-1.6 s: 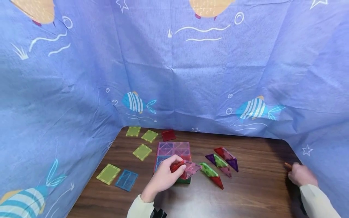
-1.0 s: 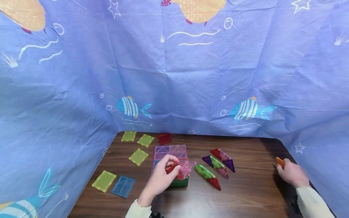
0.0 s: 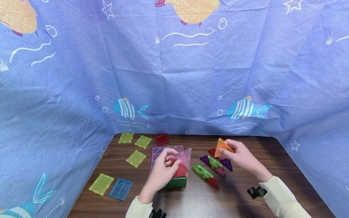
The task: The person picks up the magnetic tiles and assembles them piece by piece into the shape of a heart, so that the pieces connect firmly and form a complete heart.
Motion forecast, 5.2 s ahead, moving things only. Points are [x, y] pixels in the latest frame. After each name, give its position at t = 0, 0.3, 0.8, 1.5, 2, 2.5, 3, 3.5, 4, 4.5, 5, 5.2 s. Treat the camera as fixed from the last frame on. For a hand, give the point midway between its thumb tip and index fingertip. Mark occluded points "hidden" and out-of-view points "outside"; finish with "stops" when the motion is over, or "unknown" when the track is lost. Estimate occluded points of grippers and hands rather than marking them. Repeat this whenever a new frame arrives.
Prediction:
red and pink triangle tile pair: [181, 163] [182, 163] [187, 166] [200, 190] [227, 163] [234, 145] [228, 146] stops
orange triangle tile: [222, 148] [211, 157] [203, 166] [216, 198] [244, 178] [243, 157] [237, 156] stops
left hand: [180, 159] [182, 160] [187, 165] [206, 188] [199, 182] [194, 197] [191, 200] [174, 204] [139, 197] [94, 184] [97, 191] [96, 191]
right hand: [221, 152] [209, 161] [199, 170] [209, 194] [233, 169] [238, 150] [233, 151] [233, 152] [235, 149] [240, 146] [236, 146] [246, 140]

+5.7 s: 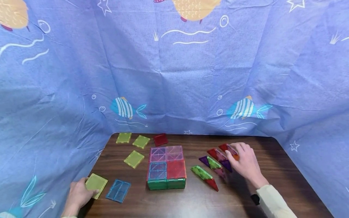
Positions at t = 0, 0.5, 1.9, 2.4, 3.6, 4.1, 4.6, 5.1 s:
yellow-green square tile: [96, 185] [95, 185] [175, 191] [205, 192] [209, 189] [207, 191] [206, 190] [206, 188]
green and red triangle tile strip: [205, 176] [205, 176] [222, 180] [224, 199] [217, 206] stops
left hand: [90, 186] [91, 186] [169, 196] [204, 194] [208, 195] [209, 196] [209, 204] [208, 204]
right hand: [230, 150] [213, 163] [226, 186] [230, 205] [219, 213] [220, 215] stops

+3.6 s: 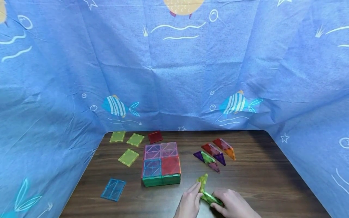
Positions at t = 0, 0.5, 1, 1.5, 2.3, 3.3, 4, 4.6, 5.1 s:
purple, green and pink triangle tile strip: [207, 159] [207, 159] [207, 159] [207, 159] [207, 159] [209, 160] [216, 174] [211, 179] [210, 179]
left hand: [203, 189] [204, 191] [203, 198] [203, 198] [203, 196] [202, 199] [201, 197] stops
right hand: [214, 207] [214, 208] [212, 208] [212, 209] [212, 209] [213, 165] [221, 178] [217, 185] [217, 185]

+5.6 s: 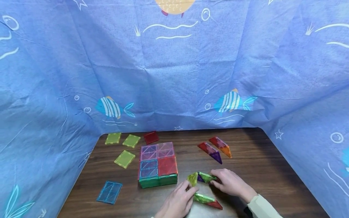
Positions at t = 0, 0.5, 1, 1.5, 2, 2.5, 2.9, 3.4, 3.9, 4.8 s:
blue square tile: [110, 193] [110, 193] [112, 191] [113, 191] [112, 182] [173, 173] [206, 184] [207, 186] [208, 187] [210, 188]
left hand: [197, 195] [157, 198] [113, 191] [111, 195] [110, 186] [171, 182] [203, 191] [205, 193] [205, 193] [214, 191]
right hand: [213, 184] [213, 183] [211, 181] [212, 179] [214, 178] [219, 173] [221, 172] [222, 174] [223, 175] [213, 189]

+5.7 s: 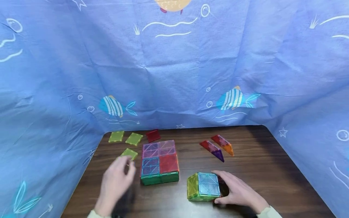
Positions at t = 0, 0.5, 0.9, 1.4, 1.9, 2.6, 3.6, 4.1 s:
yellow-green square tile: [129, 155] [129, 157] [126, 159] [127, 146] [194, 162] [223, 180] [227, 188] [222, 188]
left hand: [134, 163] [127, 160] [123, 168] [122, 153] [187, 165] [215, 179] [205, 187] [206, 187]
right hand: [214, 187] [214, 188] [214, 188] [214, 188] [214, 184] [224, 182] [228, 189] [221, 189]

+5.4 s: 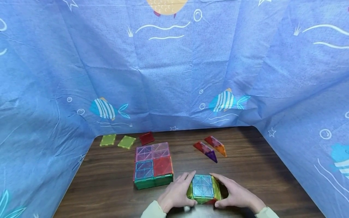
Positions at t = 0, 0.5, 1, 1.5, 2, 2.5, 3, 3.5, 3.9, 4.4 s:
yellow-green square tile: [190, 190] [189, 192] [185, 198] [171, 206] [161, 208] [154, 207] [153, 205] [142, 201] [138, 195] [138, 192]
green and red triangle tile strip: [203, 200] [203, 203] [198, 213] hidden hidden hidden hidden hidden hidden hidden
purple, green and pink triangle tile strip: hidden hidden hidden hidden [176, 194] [169, 193] [168, 192] [157, 193] [153, 189] [154, 187]
blue square tile: [203, 186] [203, 188] [199, 196] [186, 202] [177, 209] [170, 209] [169, 209] [158, 210] [154, 207] [154, 202]
yellow-green square tile: [216, 189] [217, 191] [213, 197] [201, 203] [193, 205] [186, 205] [185, 204] [172, 204] [169, 196] [169, 192]
left hand: [197, 189] [197, 193] [194, 198] [180, 204] [164, 206] [160, 206] [155, 207] [143, 203] [140, 198] [138, 195]
right hand: [213, 189] [213, 193] [209, 198] [196, 204] [186, 207] [180, 206] [178, 204] [167, 201] [164, 197] [164, 198]

